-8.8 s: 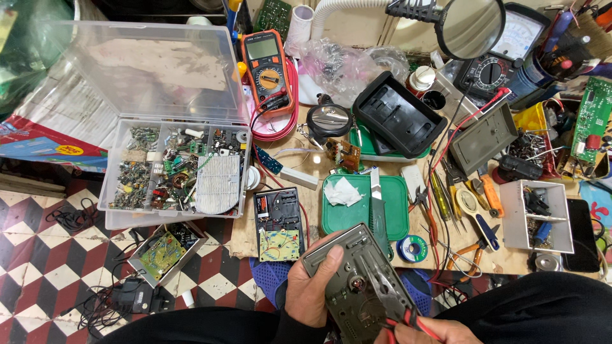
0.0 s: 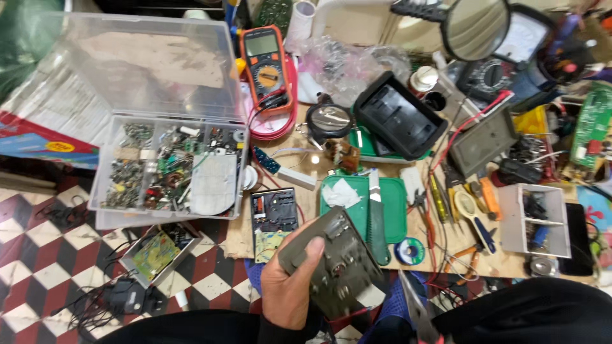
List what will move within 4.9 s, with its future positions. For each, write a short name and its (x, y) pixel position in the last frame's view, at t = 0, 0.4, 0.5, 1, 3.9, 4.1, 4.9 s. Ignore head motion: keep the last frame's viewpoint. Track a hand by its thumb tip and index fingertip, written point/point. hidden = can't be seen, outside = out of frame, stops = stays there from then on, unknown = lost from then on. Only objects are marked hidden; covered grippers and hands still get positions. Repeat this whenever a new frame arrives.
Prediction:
grey-green plastic device casing: (337, 268) (349, 299) (354, 304) (362, 310) hidden (359, 262) (374, 292)
red and black long-nose pliers: hidden (447, 297) (445, 296) (431, 294) hidden hidden (463, 223)
yellow-handled small screwdriver: (439, 201) (439, 201) (439, 201) (439, 201) hidden hidden (406, 258)
left hand: (319, 242)/(320, 222) (325, 253)/(331, 235) (329, 260)/(336, 239) (336, 265)/(344, 247) unknown

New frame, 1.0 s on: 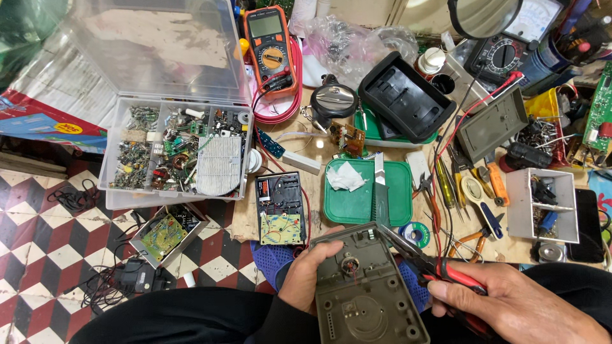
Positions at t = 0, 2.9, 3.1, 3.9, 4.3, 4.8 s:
grey-green plastic device casing: (363, 287) hidden (361, 243) (376, 271) (379, 278) (379, 289)
red and black long-nose pliers: (432, 268) hidden hidden (466, 201) stops
yellow-handled small screwdriver: (446, 185) hidden hidden (408, 237) (415, 240) (418, 249)
right hand: (429, 288)/(442, 317) (450, 166)/(455, 169) (477, 157)/(480, 161) (414, 243)/(408, 230) (421, 244)/(412, 236) (430, 254)/(415, 250)

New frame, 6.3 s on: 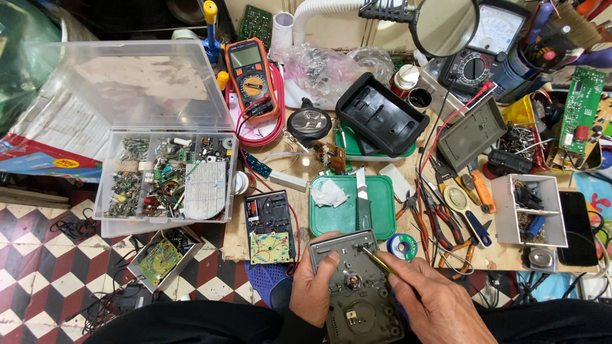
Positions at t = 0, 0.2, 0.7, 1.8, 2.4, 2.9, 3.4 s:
yellow-handled small screwdriver: (382, 264) (381, 262) (391, 263) (392, 269) (387, 264) (391, 268) (396, 267)
left hand: (333, 253)/(337, 235) (332, 251)/(339, 233) (340, 254)/(346, 237) (337, 259)/(345, 242) (336, 254)/(345, 238) (339, 258)/(346, 241) (342, 260)/(349, 245)
right hand: (394, 282)/(381, 247) (394, 280)/(380, 247) (415, 285)/(399, 252) (404, 283)/(400, 269) (397, 279)/(393, 267) (400, 282)/(392, 260) (410, 273)/(405, 257)

